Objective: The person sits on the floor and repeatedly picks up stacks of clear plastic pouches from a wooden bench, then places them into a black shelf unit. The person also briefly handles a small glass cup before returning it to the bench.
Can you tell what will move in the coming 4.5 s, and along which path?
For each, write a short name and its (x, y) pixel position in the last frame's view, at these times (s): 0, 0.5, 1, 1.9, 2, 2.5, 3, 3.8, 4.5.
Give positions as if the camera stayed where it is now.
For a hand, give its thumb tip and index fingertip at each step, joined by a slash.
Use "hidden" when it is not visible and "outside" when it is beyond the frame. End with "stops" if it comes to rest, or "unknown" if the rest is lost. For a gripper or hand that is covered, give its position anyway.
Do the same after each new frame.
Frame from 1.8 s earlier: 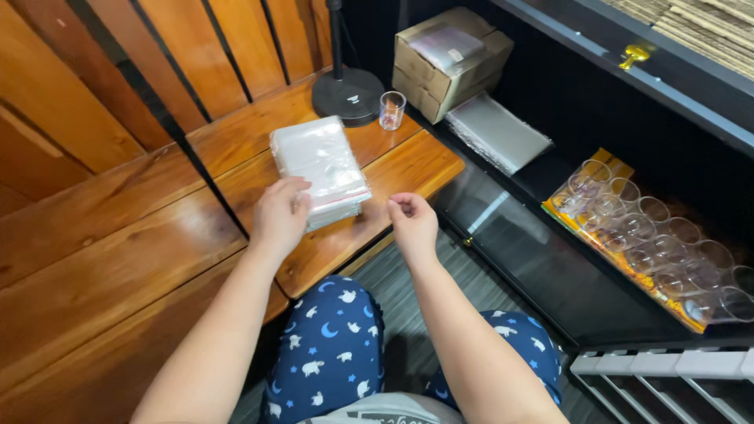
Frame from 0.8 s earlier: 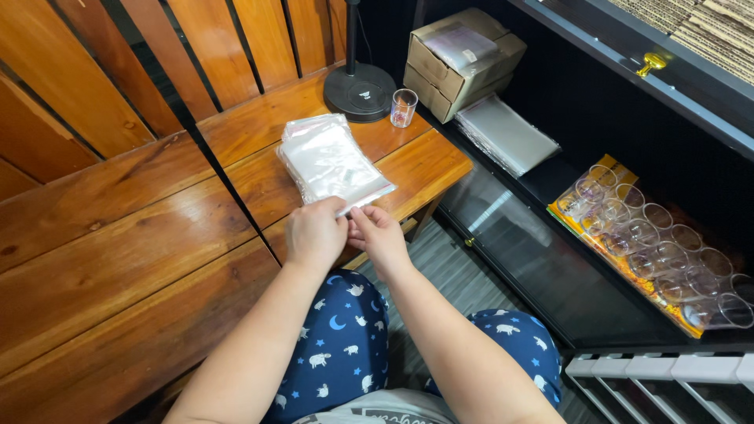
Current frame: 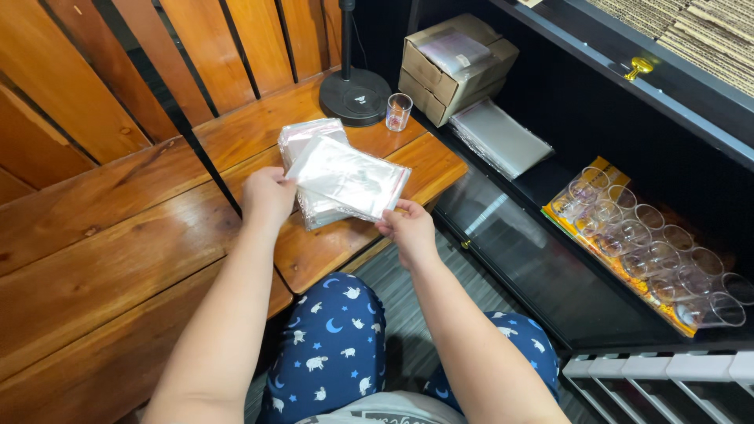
wide pack of clear plastic pouches: (350, 178) (348, 177) (352, 172) (508, 137) stops
pack of clear plastic pouches with pink strip: (306, 134) (306, 134) (306, 134) (306, 134) (306, 134) (306, 134) (306, 134) (306, 134) (326, 167)
left hand: (292, 185)/(283, 175) (292, 179)/(283, 175) (301, 177)/(290, 171) (465, 116)/(453, 114) (467, 116)/(454, 116) (460, 125)/(454, 123) (462, 128)/(453, 126) (403, 144)/(399, 138) (328, 223)/(327, 196)
right hand: (385, 211)/(393, 203) (384, 209)/(394, 201) (394, 210)/(399, 199) (523, 186)/(534, 180) (526, 181)/(536, 176) (527, 173)/(537, 169) (525, 170)/(532, 168) (479, 176)/(489, 172) (369, 216)/(374, 212)

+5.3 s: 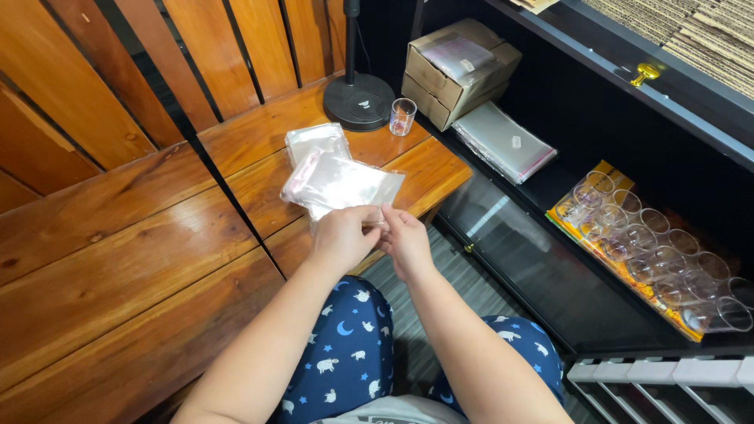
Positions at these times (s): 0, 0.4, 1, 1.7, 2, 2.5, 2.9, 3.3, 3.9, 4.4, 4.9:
pack of clear plastic pouches with pink strip: (343, 186) (347, 187) (347, 188) (408, 167) (471, 155) (514, 136) stops
left hand: (378, 230)/(379, 213) (301, 192)/(283, 180) (299, 196)/(295, 194) (359, 168)/(350, 165) (421, 150)/(417, 145) (471, 114)/(469, 110) (473, 118)/(469, 112) (469, 129)/(465, 119) (462, 130)/(463, 129) (452, 147)/(449, 141) (322, 206)/(322, 191)
right hand: (382, 205)/(376, 212) (390, 213)/(394, 208) (389, 215)/(396, 211) (446, 206)/(455, 196) (505, 197)/(514, 190) (544, 169)/(551, 163) (536, 168)/(543, 165) (528, 171)/(535, 168) (521, 173)/(527, 168) (509, 173)/(514, 168) (421, 212)/(423, 207)

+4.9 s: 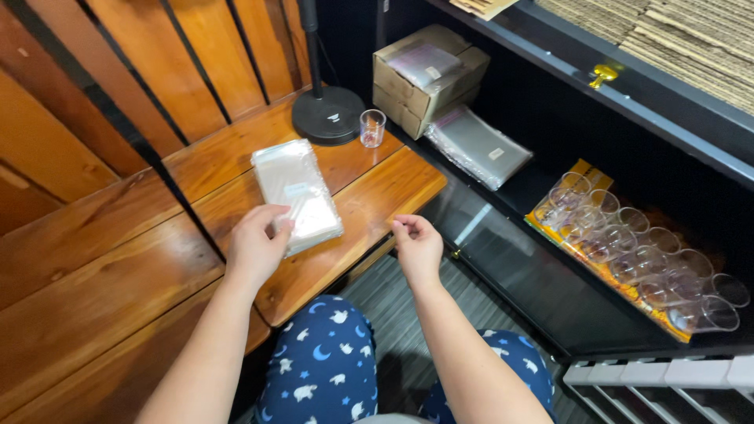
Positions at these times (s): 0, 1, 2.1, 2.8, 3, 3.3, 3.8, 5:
pack of clear plastic pouches with white label: (297, 193) (317, 215) (324, 204) (456, 152) (473, 140) (481, 135) (481, 138) (479, 141)
left hand: (288, 226)/(287, 211) (342, 259)/(346, 242) (273, 216)/(264, 212) (407, 148)/(399, 149) (421, 137)/(414, 138) (435, 128)/(428, 128) (436, 130)/(432, 132) (355, 166)/(354, 165)
right hand: (393, 224)/(395, 219) (348, 244)/(346, 240) (372, 243)/(376, 239) (485, 205)/(488, 207) (496, 193)/(499, 194) (501, 182)/(504, 182) (500, 178)/(501, 183) (443, 203)/(442, 209)

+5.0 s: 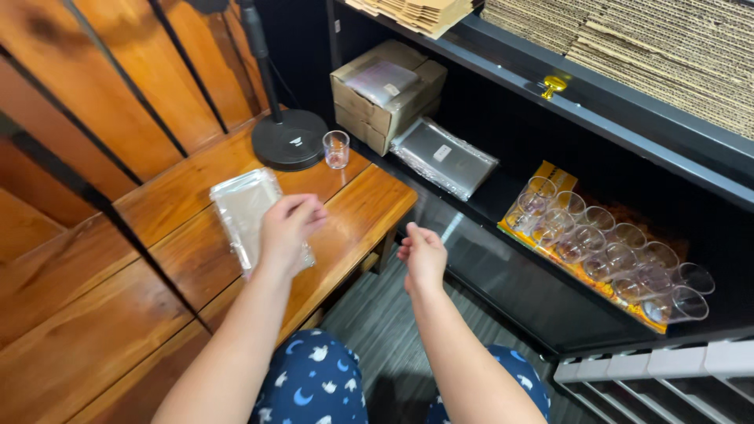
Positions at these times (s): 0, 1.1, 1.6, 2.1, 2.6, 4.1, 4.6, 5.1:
narrow pack of clear plastic pouches with pink strip: (251, 212) (251, 212) (251, 233) (248, 240) (266, 245) (284, 228) (384, 187) (445, 158)
left hand: (314, 200)/(313, 197) (271, 285)/(275, 258) (275, 280)/(283, 267) (276, 275)/(286, 264) (213, 245)/(197, 238) (226, 238)/(221, 235) (329, 183)/(325, 184) (394, 147)/(388, 148)
right hand: (411, 225)/(411, 231) (301, 287)/(303, 282) (300, 284)/(304, 274) (292, 268)/(297, 267) (320, 263)/(324, 259) (338, 261)/(337, 260) (433, 230)/(432, 229) (476, 200)/(476, 202)

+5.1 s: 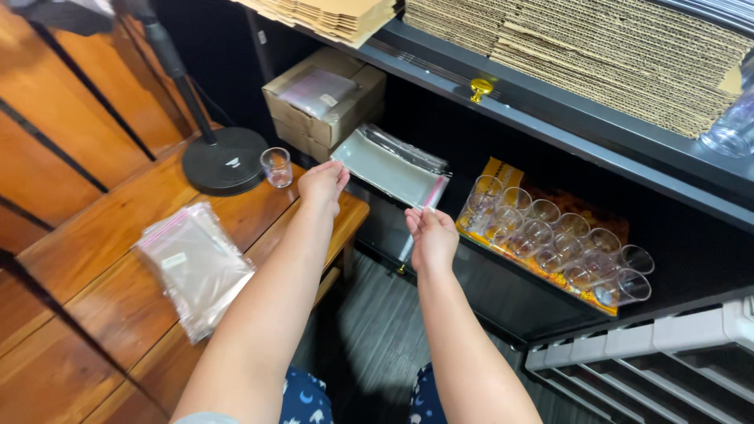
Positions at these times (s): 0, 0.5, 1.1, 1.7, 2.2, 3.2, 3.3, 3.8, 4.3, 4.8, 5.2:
narrow labeled pack of clear plastic pouches: (196, 267) (196, 267) (196, 267) (196, 267) (196, 267) (226, 280) (227, 277) (226, 280) (224, 276) (283, 223) (371, 179)
left hand: (339, 161)/(333, 162) (345, 160)/(342, 163) (348, 153)/(343, 157) (306, 202)/(304, 198) (197, 302)/(204, 289) (170, 294)/(147, 284) (170, 289)/(151, 283) (162, 292)/(157, 291) (161, 293)/(152, 291) (218, 233)/(207, 228) (317, 171)/(308, 166)
right hand: (427, 208)/(427, 209) (422, 199)/(422, 204) (419, 192)/(420, 200) (369, 236)/(376, 235) (263, 312)/(267, 309) (269, 307)/(274, 304) (271, 307)/(274, 303) (283, 300)/(286, 301) (287, 301)/(290, 301) (344, 262)/(345, 259) (414, 225)/(416, 223)

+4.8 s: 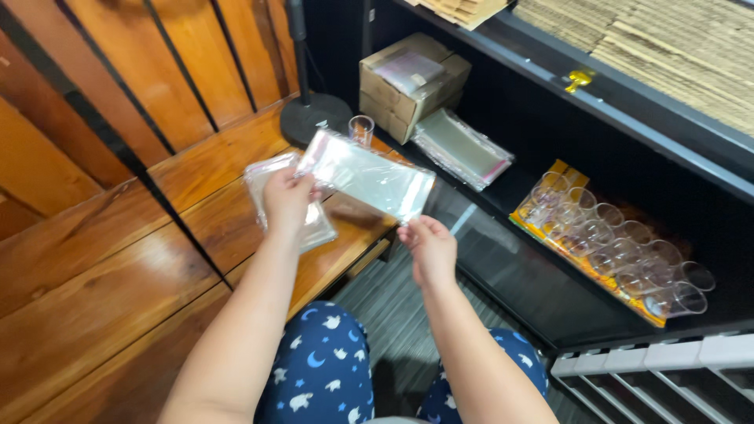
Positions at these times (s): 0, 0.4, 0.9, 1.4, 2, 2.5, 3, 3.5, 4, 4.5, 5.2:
narrow labeled pack of clear plastic pouches: (366, 175) (449, 152) (471, 144) (465, 144) stops
narrow labeled pack of clear plastic pouches: (269, 179) (269, 179) (269, 179) (269, 179) (269, 179) (269, 179) (269, 179) (269, 179) (308, 211) (315, 212) (317, 214)
left hand: (311, 174)/(300, 170) (400, 137)/(393, 133) (423, 126)/(419, 128) (420, 131)/(418, 135) (421, 128)/(416, 136) (376, 151)/(371, 152) (298, 255)/(291, 228) (292, 246)/(297, 242) (341, 238)/(340, 241) (272, 211)/(258, 202) (271, 218)/(265, 220)
right hand: (412, 221)/(413, 219) (480, 201)/(481, 201) (499, 185)/(501, 185) (492, 180)/(493, 185) (497, 172)/(493, 182) (463, 205)/(456, 208) (357, 233)/(357, 234) (336, 246)/(336, 247) (352, 223)/(338, 235) (348, 249)/(350, 247) (368, 239)/(367, 242)

